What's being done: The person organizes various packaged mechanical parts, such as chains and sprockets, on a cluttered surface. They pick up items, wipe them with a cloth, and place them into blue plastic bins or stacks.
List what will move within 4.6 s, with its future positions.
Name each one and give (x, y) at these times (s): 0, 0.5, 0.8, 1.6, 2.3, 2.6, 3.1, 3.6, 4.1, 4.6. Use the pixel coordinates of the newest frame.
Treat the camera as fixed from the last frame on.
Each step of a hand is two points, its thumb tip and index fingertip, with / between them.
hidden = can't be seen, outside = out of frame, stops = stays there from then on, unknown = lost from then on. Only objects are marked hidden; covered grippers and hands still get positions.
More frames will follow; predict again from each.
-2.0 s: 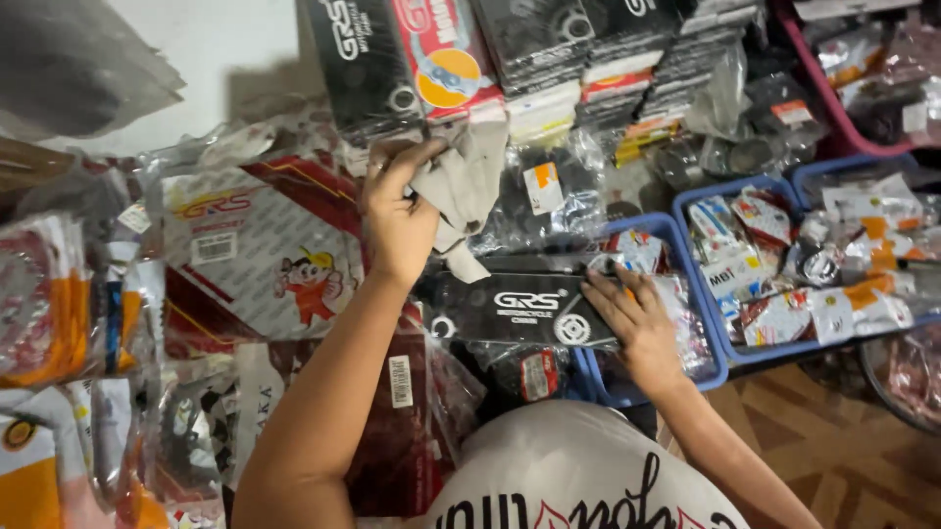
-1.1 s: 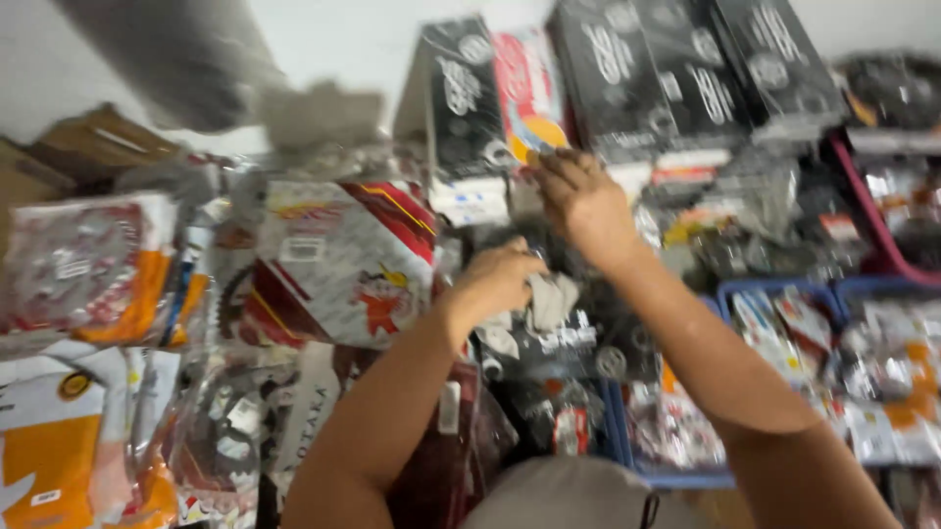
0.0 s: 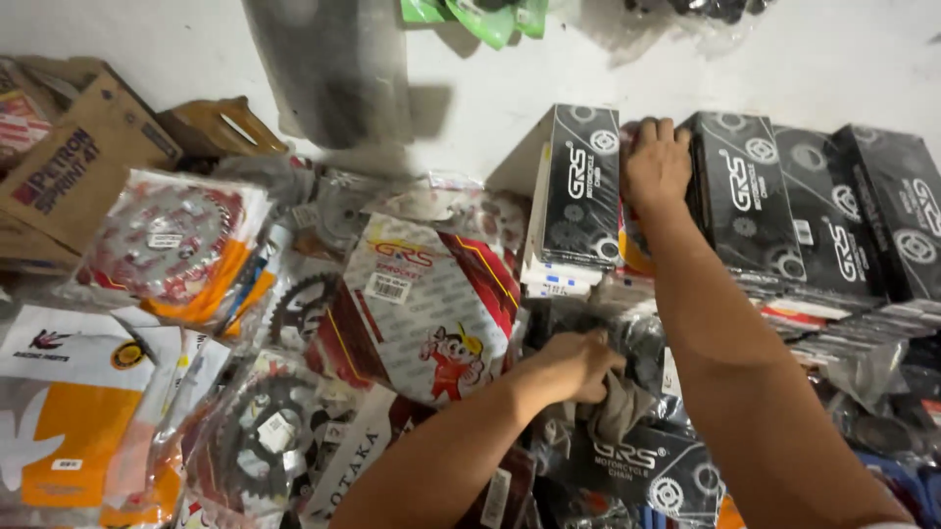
grey wiping cloth: (615, 404) (610, 397) (609, 379) (600, 396) (610, 398) (612, 398) (615, 399) (621, 400) (581, 398) (562, 408)
red GRS chain box: (632, 213) (634, 200) (637, 166) (661, 199) (659, 199) (657, 199) (655, 198) (659, 182) (659, 290) (663, 442)
left hand: (594, 381)/(618, 373) (589, 370)/(615, 363) (591, 365)/(611, 353) (608, 395)/(615, 368) (600, 389)/(614, 368) (597, 388)/(613, 368) (597, 388)/(613, 368) (605, 409)/(615, 372) (592, 383)/(590, 374) (570, 385)/(575, 389)
right hand: (625, 141)/(645, 132) (632, 160)/(641, 148) (622, 194)/(618, 170) (677, 310)/(665, 296) (682, 291)/(685, 281) (700, 287)/(691, 285) (688, 274)/(680, 276) (696, 218)/(673, 229) (671, 354)/(673, 361) outside/(706, 508)

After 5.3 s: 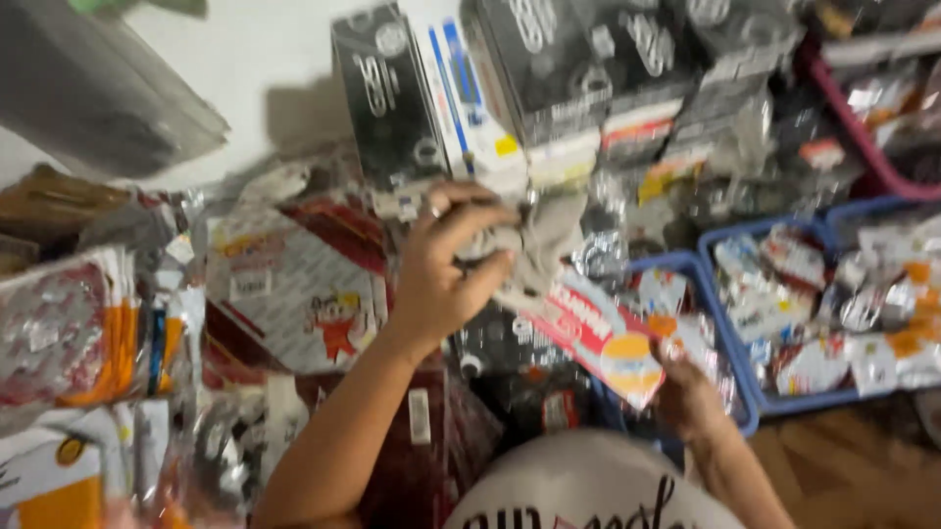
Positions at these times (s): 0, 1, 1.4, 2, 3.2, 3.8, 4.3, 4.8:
grey wiping cloth: (532, 247) (512, 278) (479, 268) (421, 179) (479, 178) (472, 328) (548, 304) (616, 337)
red GRS chain box: (588, 331) (594, 299) (553, 318) (544, 323) (566, 335) stops
white MBI chain box: (470, 96) (470, 96) (470, 96) (470, 96) (484, 74) (562, 244) (591, 312) (548, 313)
left hand: (510, 253)/(516, 223) (510, 262)/(514, 251) (473, 253)/(467, 249) (498, 134)/(496, 136) (500, 138)/(485, 108) (493, 249)/(477, 235) (530, 313)/(552, 273) (634, 336)/(644, 300)
right hand: (670, 357)/(648, 350) (643, 318)/(651, 305) (604, 322)/(609, 303) (607, 302)/(615, 286) (492, 132)/(491, 155) (610, 303)/(610, 315) (647, 330)/(663, 314) (676, 311)/(653, 317)

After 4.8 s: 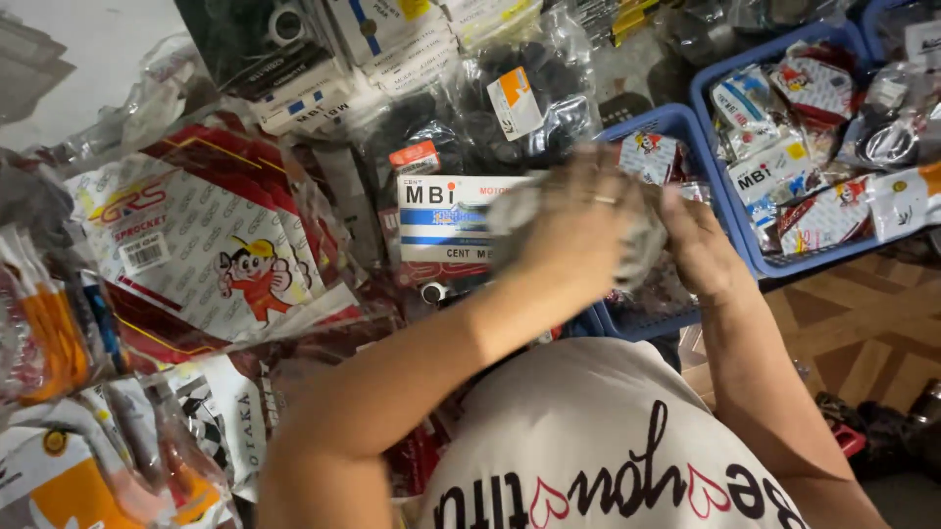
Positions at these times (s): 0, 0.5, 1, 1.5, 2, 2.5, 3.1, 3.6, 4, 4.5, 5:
grey wiping cloth: (588, 235) (500, 208) (494, 228) (494, 230) (491, 242) (476, 238) (492, 269) (438, 232) (499, 219) (525, 256) (451, 306)
white MBI chain box: (507, 223) (535, 223) (525, 242) (477, 296) (477, 296) (477, 296) (477, 296) (477, 296) (477, 296) (477, 296) hidden
white MBI chain box: (379, 22) (379, 22) (379, 22) (379, 22) outside outside (399, 113) (576, 223) (556, 217) (538, 224) (518, 255)
left hand: (609, 230)/(617, 185) (494, 219)/(474, 187) (482, 245)/(463, 210) (486, 235)/(468, 221) (483, 238)/(471, 222) (482, 238)/(471, 222) (492, 280)/(508, 247) (432, 190)/(427, 151) (538, 220)/(542, 175) (564, 211)/(572, 176) (441, 262)/(439, 232)
right hand: (656, 190)/(634, 201) (590, 232)/(608, 175) (567, 219)/(585, 172) (427, 102)/(426, 80) (438, 76)/(438, 60) outside/(397, 21) (474, 153)/(488, 150) (677, 237)/(665, 240) (671, 236)/(647, 239) (619, 294)/(616, 262) (583, 265)/(603, 188)

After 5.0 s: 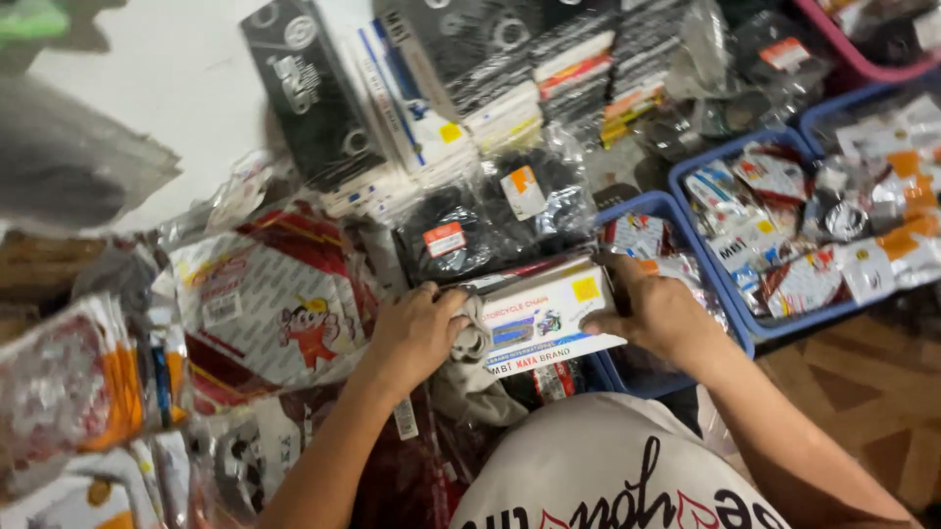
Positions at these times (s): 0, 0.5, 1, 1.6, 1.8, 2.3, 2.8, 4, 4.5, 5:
grey wiping cloth: (470, 367) (464, 354) (486, 351) (490, 363) (493, 365) (494, 365) (494, 359) (509, 353) (560, 362) (549, 327)
white MBI chain box: (532, 320) (529, 329) (520, 351) stops
white MBI chain box: (410, 91) (410, 91) (410, 91) (419, 104) (412, 106) (397, 104) (412, 94) (589, 316) (567, 312) (587, 310)
left hand: (463, 327)/(462, 300) (452, 281)/(459, 271) (490, 298)/(490, 274) (496, 302)/(493, 290) (497, 303)/(492, 293) (496, 303)/(494, 293) (497, 305)/(492, 295) (527, 287)/(504, 259) (615, 269)/(610, 223) (563, 364)/(568, 262)
right hand: (589, 331)/(603, 267) (592, 325)/(594, 267) (465, 189)/(463, 178) (444, 171)/(454, 166) (436, 172)/(448, 163) (436, 165)/(447, 156) (430, 121)/(438, 138) (658, 278)/(651, 260) (697, 246)/(650, 251) (641, 263)/(642, 258)

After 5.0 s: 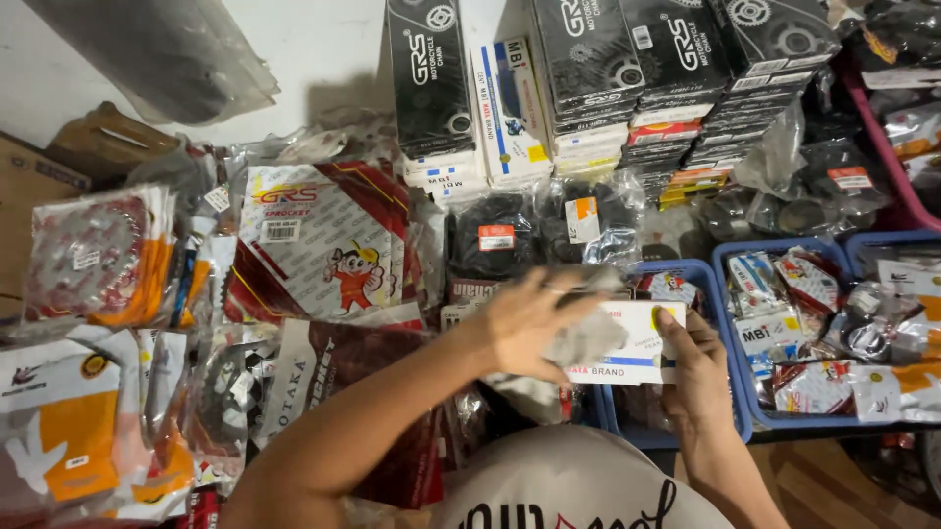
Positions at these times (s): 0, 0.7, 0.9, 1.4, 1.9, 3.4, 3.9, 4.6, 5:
grey wiping cloth: (566, 345) (575, 328) (659, 348) (600, 335) (567, 334) (517, 355) stops
white MBI chain box: (595, 342) (594, 341) (568, 324) (589, 354) (582, 352) (557, 368) stops
white MBI chain box: (510, 110) (510, 110) (510, 110) (510, 110) (510, 110) (520, 110) (520, 94) (509, 88) (509, 100)
left hand: (568, 384)/(604, 289) (572, 362)/(593, 292) (659, 385)/(683, 317) (594, 359)/(616, 281) (560, 343)/(570, 286) (551, 352)/(525, 313) (547, 346)/(526, 306) (541, 339)/(524, 301) (544, 338)/(527, 300)
right hand: (664, 313)/(665, 309) (683, 319)/(666, 313) (717, 319)/(680, 307) (718, 327)/(686, 302) (659, 330)/(667, 304) (535, 172)/(537, 178) (522, 169)/(525, 171) (515, 149)/(515, 154) (528, 146)/(515, 162)

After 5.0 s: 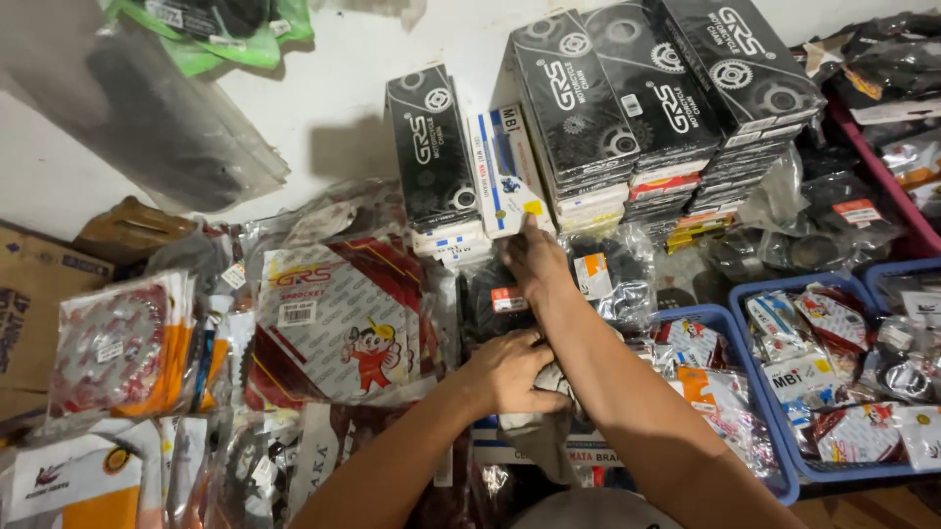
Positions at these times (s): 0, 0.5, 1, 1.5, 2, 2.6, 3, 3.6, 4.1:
grey wiping cloth: (541, 419) (537, 422) (556, 420) (547, 397) (503, 300) (657, 273) (543, 283) (492, 309) (489, 300)
white MBI chain box: (510, 170) (512, 170) (555, 269) (581, 340) (563, 321) (545, 322) (574, 319) (557, 327) (594, 320)
left hand: (563, 406)/(543, 366) (557, 410)/(543, 377) (561, 414)/(552, 383) (540, 386)/(533, 362) (495, 349)/(497, 302) (630, 336)/(623, 325) (539, 326)/(538, 331) (502, 341)/(491, 336) (501, 342)/(484, 323)
right hand: (531, 211)/(520, 226) (519, 203)/(523, 218) (573, 297)/(582, 307) (650, 329)/(644, 327) (648, 348)/(648, 315) (637, 349)/(657, 295) (610, 363)/(618, 328) (576, 349)/(576, 317) (533, 230)/(532, 232)

